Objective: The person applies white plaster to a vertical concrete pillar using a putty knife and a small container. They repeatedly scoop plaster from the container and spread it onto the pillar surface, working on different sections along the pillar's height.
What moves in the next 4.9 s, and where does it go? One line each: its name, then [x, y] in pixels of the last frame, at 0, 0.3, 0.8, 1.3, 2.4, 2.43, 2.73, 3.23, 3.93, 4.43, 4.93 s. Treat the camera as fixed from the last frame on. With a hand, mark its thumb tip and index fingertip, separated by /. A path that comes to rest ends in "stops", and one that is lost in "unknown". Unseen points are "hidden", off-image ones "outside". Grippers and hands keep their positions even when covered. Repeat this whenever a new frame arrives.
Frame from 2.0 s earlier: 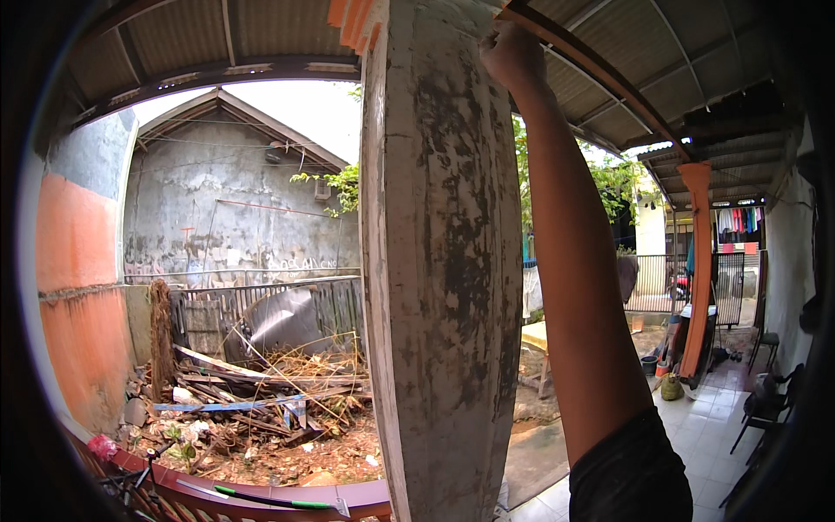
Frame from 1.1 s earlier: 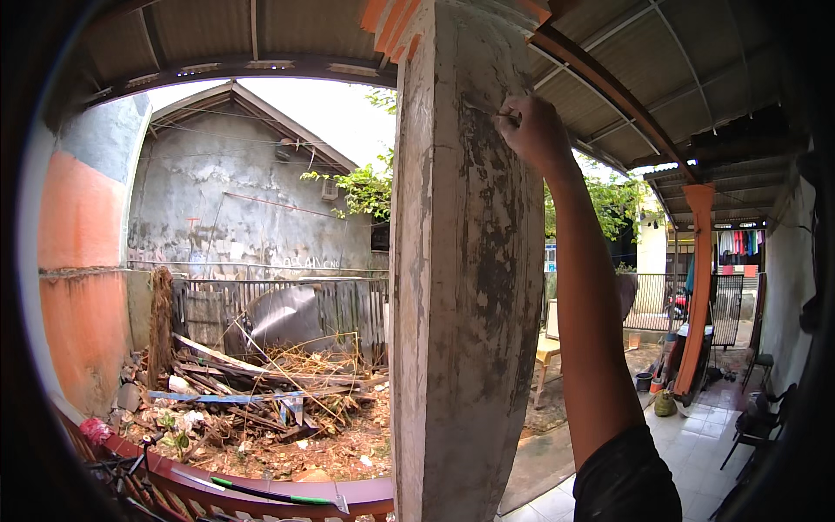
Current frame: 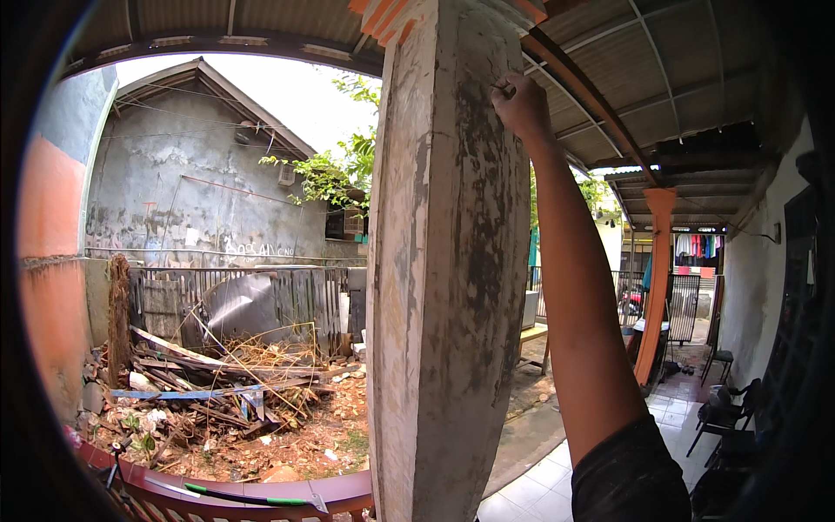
narrow metal putty knife: [502, 89] [553, 323] [534, 512] hidden outside outside outside outside outside outside outside
right hand: [494, 90]/[501, 89] [555, 350]/[559, 344] outside outside outside outside outside outside outside outside outside

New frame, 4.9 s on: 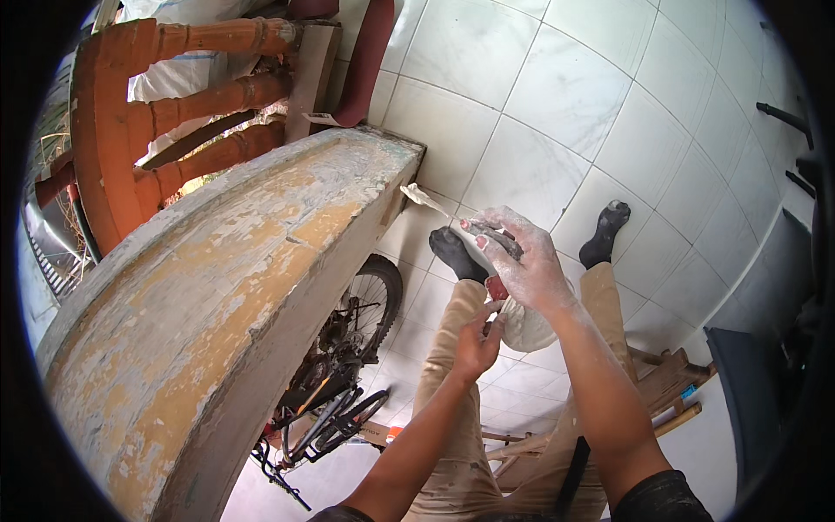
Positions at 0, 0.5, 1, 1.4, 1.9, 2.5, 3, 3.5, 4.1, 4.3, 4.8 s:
narrow metal putty knife: [457, 219] [429, 202] [408, 200] [386, 179] [401, 169] [394, 181] [392, 207] [430, 237] [418, 190] [422, 188] [416, 176]
round white plaster container lid: [527, 326] [568, 266] [565, 264] [565, 257] [568, 257] [559, 274] [557, 275] [563, 278] [567, 269] [569, 269] [572, 263]
red plastic scraper: [496, 286] [546, 234] [541, 233] [540, 227] [543, 229] [538, 242] [536, 244] [542, 246] [546, 241] [547, 240] [552, 235]
left hand: [503, 319]/[501, 309] [529, 297]/[531, 285] [529, 297]/[532, 289] [528, 293]/[528, 277] [530, 292]/[531, 276] [536, 289]/[533, 276] [531, 286]/[531, 274] [536, 286]/[533, 275] [542, 304]/[541, 291] [541, 302]/[541, 288] [535, 294]/[539, 278]
right hand: [484, 241]/[481, 220] [452, 214]/[442, 201] [436, 216]/[420, 203] [411, 186]/[396, 178] [423, 182]/[413, 176] [402, 202]/[406, 186] [392, 230]/[396, 213] [440, 257]/[440, 241] [440, 205]/[427, 192] [443, 201]/[431, 189] [439, 185]/[432, 179]

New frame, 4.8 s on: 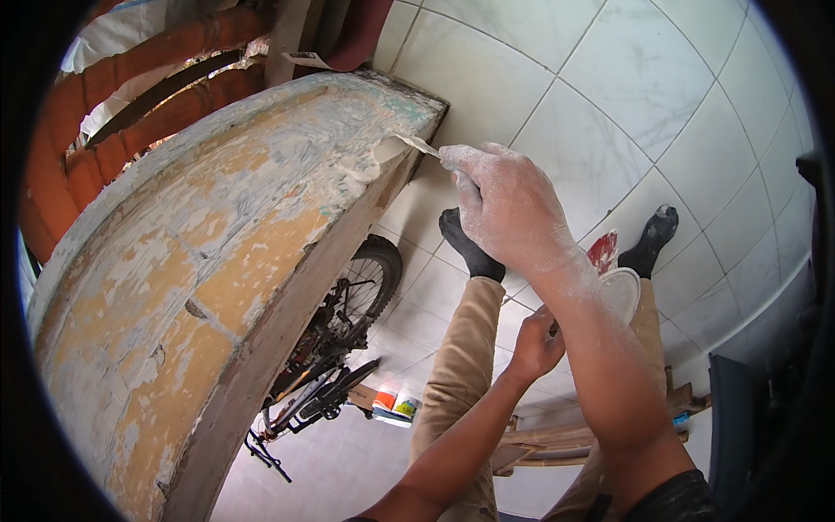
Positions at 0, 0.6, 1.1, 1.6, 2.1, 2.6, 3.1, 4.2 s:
narrow metal putty knife: [433, 153] [338, 175] [378, 254] [475, 181] [430, 182] [411, 222] [367, 311] [403, 153]
round white plaster container lid: [618, 295] [595, 324] [612, 314] [631, 301] [620, 308] [612, 316] stops
red plastic scraper: [601, 252] [573, 285] [590, 275] [616, 261] [604, 267] stops
left hand: [566, 324]/[575, 304] [573, 315]/[575, 296] [580, 317]/[582, 299] [579, 328]/[583, 310] [582, 340]/[579, 317] [584, 321]/[585, 305] stops
right hand: [469, 174]/[458, 160] [389, 186]/[385, 169] [472, 228]/[450, 191] [494, 195]/[494, 180] [439, 192]/[444, 190] [420, 244]/[429, 239] [388, 371]/[390, 318] [446, 125]/[447, 128]

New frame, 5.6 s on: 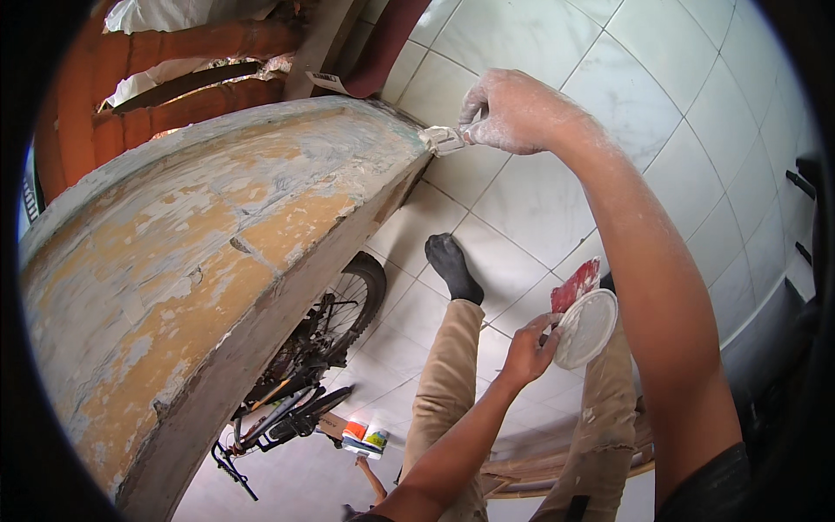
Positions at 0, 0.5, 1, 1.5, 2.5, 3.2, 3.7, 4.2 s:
narrow metal putty knife: [457, 137] [409, 145] [349, 182] [485, 153] [331, 279] [378, 279] [386, 263] [366, 276]
right hand: [477, 138]/[478, 128] [441, 126]/[448, 126] [391, 135]/[401, 121] [516, 173]/[519, 143] [302, 350]/[332, 291] [359, 335]/[392, 286] [396, 311]/[395, 266] [348, 326]/[375, 279]

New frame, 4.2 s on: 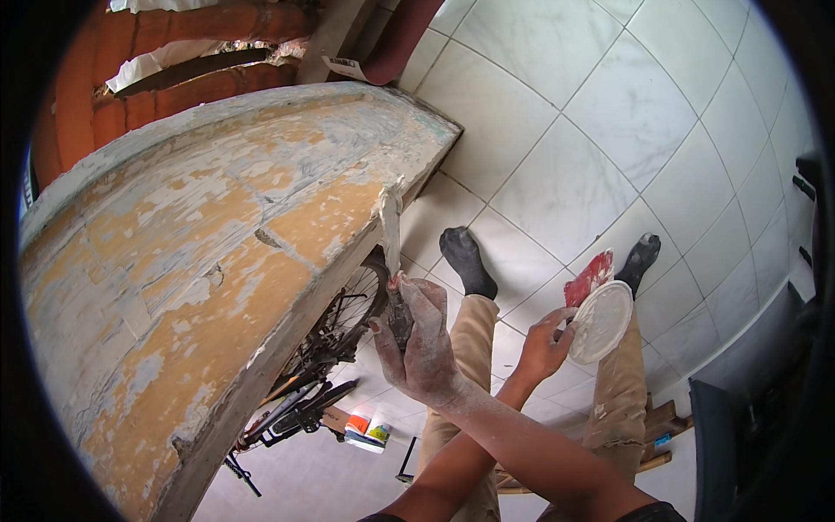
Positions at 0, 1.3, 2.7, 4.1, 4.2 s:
narrow metal putty knife: [394, 271] [395, 385] [429, 156] [325, 194] [311, 207]
round white plaster container lid: [600, 321] [599, 317] [612, 306] stops
red plastic scraper: [588, 278] [586, 274] [597, 261] stops
left hand: [574, 325]/[575, 310] [574, 321]/[574, 307] [585, 309]/[585, 294] stops
right hand: [372, 324]/[405, 274] [420, 455]/[421, 373] [436, 135]/[485, 149] [389, 110]/[429, 111] [373, 106]/[419, 106]

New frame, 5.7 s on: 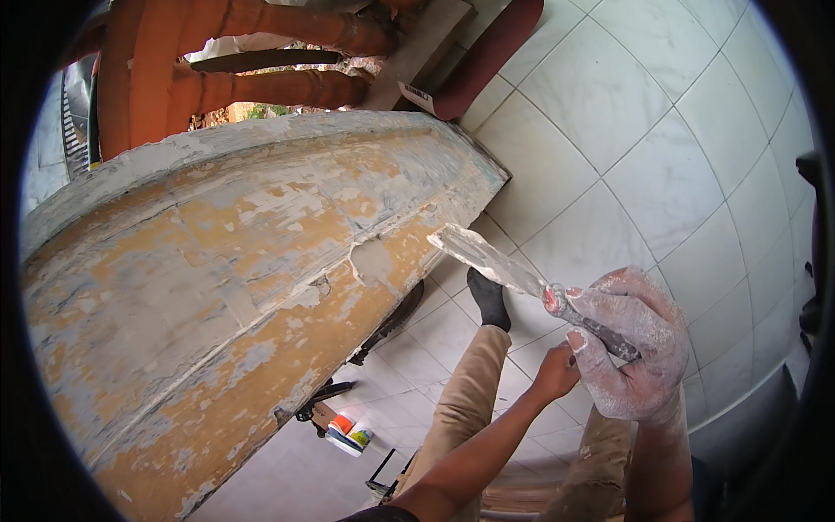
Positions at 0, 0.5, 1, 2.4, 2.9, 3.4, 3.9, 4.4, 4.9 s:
narrow metal putty knife: [541, 294] [440, 240] [482, 314] [395, 163] [392, 117] [533, 248] [429, 326] [515, 287] [437, 295]
round white plaster container lid: hidden [609, 369] hidden [615, 334] [616, 333] [608, 347] [634, 318] [600, 360] hidden
red plastic scraper: hidden hidden hidden [605, 288] [605, 286] [588, 302] [616, 290] [587, 314] hidden
left hand: [585, 358]/[588, 347] [589, 353]/[588, 344] [588, 349]/[585, 335] [590, 335]/[589, 320] [591, 335]/[589, 319] [585, 339]/[585, 322] [587, 346]/[587, 329] [589, 342]/[589, 326] [585, 343]/[584, 331]
right hand: [572, 327]/[566, 296] [502, 255]/[468, 214] [541, 355]/[518, 316] [428, 134]/[410, 130] [429, 87]/[411, 90] [576, 292]/[573, 248] [475, 380]/[472, 331] [569, 341]/[563, 286] [510, 338]/[475, 281]

